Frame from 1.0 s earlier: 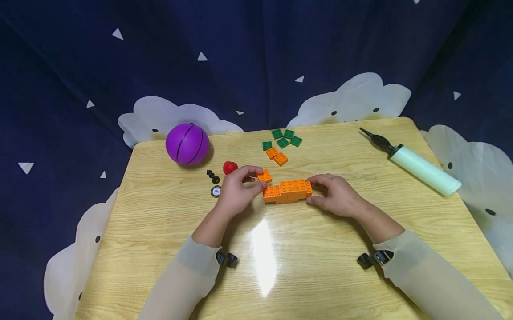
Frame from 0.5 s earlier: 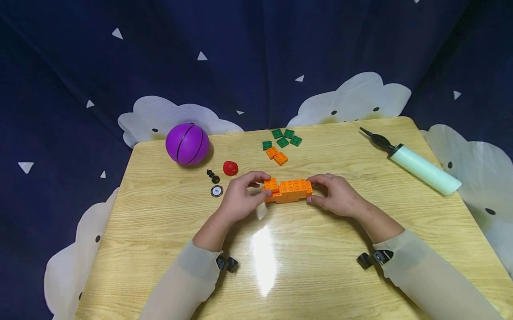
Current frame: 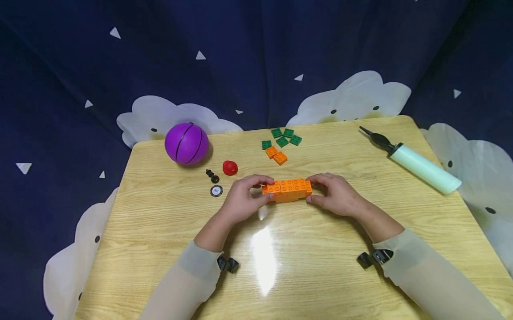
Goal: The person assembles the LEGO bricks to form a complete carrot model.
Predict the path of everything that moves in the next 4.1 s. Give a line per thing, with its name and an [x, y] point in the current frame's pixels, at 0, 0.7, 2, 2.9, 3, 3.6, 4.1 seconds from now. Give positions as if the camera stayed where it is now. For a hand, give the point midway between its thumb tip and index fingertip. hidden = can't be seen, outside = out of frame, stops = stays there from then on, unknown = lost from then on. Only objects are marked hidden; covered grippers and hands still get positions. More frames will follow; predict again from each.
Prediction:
left hand: [275, 189] [278, 188] [279, 189] [275, 177] [274, 174] [271, 164] [271, 159]

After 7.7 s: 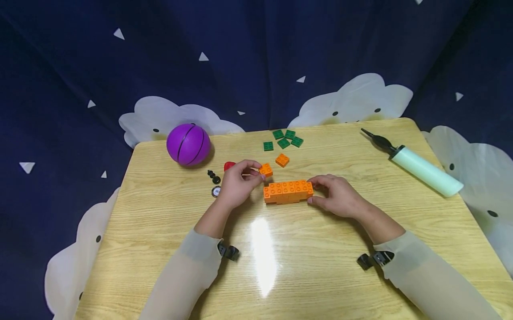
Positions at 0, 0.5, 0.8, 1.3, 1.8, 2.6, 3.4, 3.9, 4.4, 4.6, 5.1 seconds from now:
small orange square LEGO brick: [266, 171] [271, 178] [275, 182] [279, 184] stops
left hand: [265, 173] [270, 180] [274, 183] [280, 186] [283, 186] [284, 186] [284, 187] [284, 187] [281, 186] [279, 189] [277, 193]

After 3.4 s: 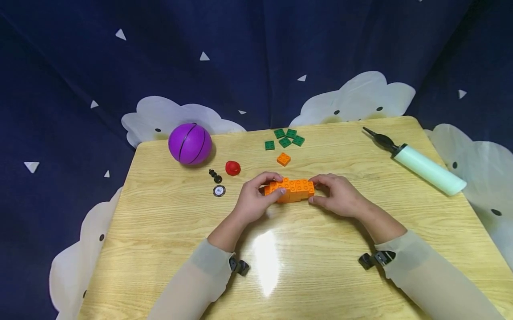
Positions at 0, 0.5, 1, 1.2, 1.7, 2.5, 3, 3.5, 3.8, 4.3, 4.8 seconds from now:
small orange square LEGO brick: [284, 159] [284, 159] [284, 159] [284, 159] [284, 159] [284, 159] [283, 158] [284, 161] [288, 162] [294, 162] [298, 164]
left hand: [285, 186] [285, 186] [282, 185] [281, 188] [279, 192] stops
right hand: [310, 191] [311, 191] [313, 191] [313, 187] [309, 176] [296, 164] [288, 159] [285, 162] [290, 163] [297, 163] [300, 162]

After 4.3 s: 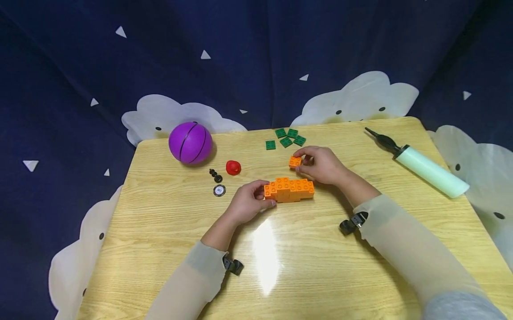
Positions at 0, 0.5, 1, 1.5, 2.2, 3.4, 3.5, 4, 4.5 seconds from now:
small orange square LEGO brick: [295, 163] [299, 164] [300, 168] [299, 176] [296, 182] stops
right hand: [298, 163] [301, 163] [302, 167] [300, 175] [298, 183] [298, 184] [299, 184] [299, 179] [301, 166]

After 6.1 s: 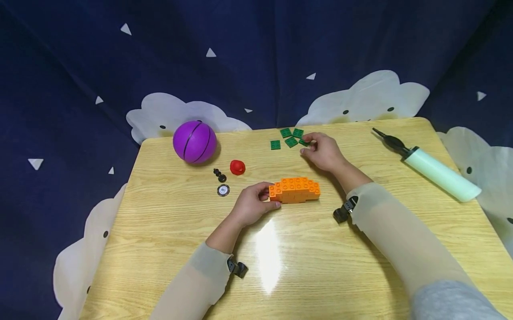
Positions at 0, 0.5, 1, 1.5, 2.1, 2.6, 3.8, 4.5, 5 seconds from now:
flat green square LEGO plate: [305, 141] [305, 141] [306, 143] [307, 146] [308, 149] [309, 153] [309, 163] [309, 175] [310, 180]
right hand: [305, 144] [305, 141] [307, 144] [308, 146] [310, 150] [311, 155] [311, 165] [313, 176] [312, 181]

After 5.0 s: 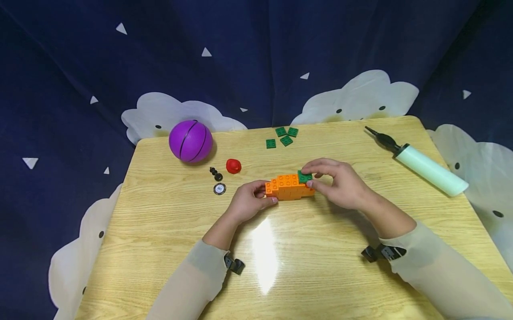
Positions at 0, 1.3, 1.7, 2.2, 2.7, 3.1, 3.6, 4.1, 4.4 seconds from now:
right hand: [307, 178] [307, 178] [310, 166] [305, 159] [301, 154] [295, 150] [290, 146] [288, 146] [289, 151]

